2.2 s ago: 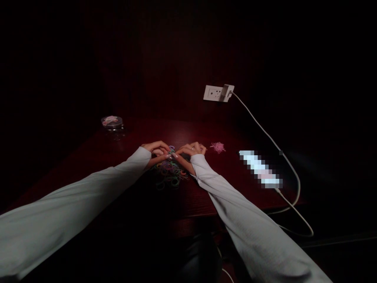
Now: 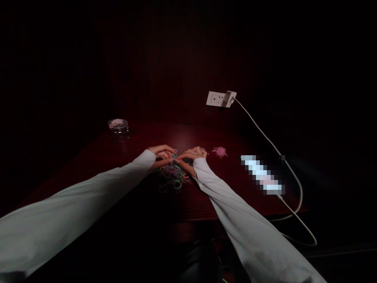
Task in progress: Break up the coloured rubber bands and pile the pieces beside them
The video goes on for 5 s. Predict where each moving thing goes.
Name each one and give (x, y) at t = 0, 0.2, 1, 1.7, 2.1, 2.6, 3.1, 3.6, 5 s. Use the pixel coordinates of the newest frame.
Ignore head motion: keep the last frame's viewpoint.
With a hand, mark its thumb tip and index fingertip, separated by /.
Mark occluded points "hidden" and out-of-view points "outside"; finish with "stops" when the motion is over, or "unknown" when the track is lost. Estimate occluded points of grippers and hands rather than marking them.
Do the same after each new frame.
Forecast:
left hand: (174, 160)/(175, 154) (174, 161)/(174, 155) (171, 155)/(174, 151) (167, 148)/(169, 148) (169, 160)/(173, 152) (171, 174)/(176, 156) (170, 159)/(172, 155) (169, 152)/(170, 149) (171, 162)/(173, 159)
right hand: (174, 157)/(175, 161) (175, 157)/(176, 160) (201, 143)/(201, 148) (203, 147)/(202, 146) (176, 177)/(175, 157) (176, 167)/(176, 162) (177, 159)/(177, 158) (180, 154)/(180, 155) (181, 157)/(178, 156)

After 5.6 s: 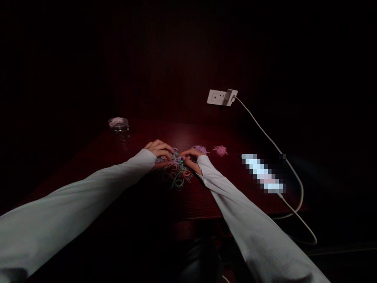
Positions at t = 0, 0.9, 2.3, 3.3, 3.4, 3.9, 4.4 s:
right hand: (181, 157)/(177, 157) (178, 159)/(177, 155) (221, 145)/(220, 147) (214, 146)/(212, 146) (206, 148)/(204, 147) (175, 161)/(174, 158) (175, 159)/(175, 159)

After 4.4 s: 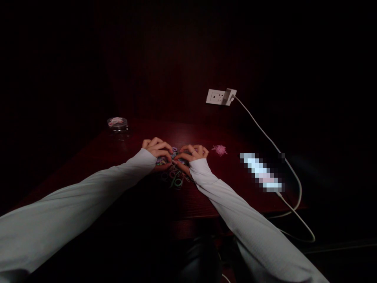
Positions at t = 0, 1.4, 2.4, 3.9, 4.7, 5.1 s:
left hand: (171, 162)/(169, 162) (162, 143)/(179, 149) (160, 159)/(160, 164) (165, 162)/(163, 166) (163, 161)/(161, 165) (161, 168)/(162, 168)
right hand: (174, 159)/(174, 159) (187, 149)/(177, 144) (179, 172)/(172, 169) (176, 171)/(169, 167) (169, 170)/(166, 167) (170, 169)/(168, 167)

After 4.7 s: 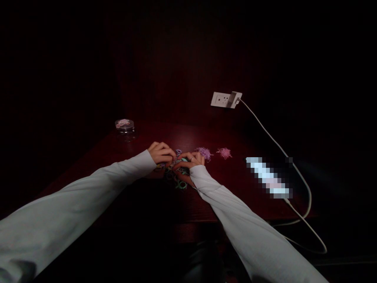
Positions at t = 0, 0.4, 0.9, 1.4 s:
left hand: (168, 163)/(165, 167) (166, 170)/(167, 169) (168, 171)/(168, 170) (169, 173)/(168, 168)

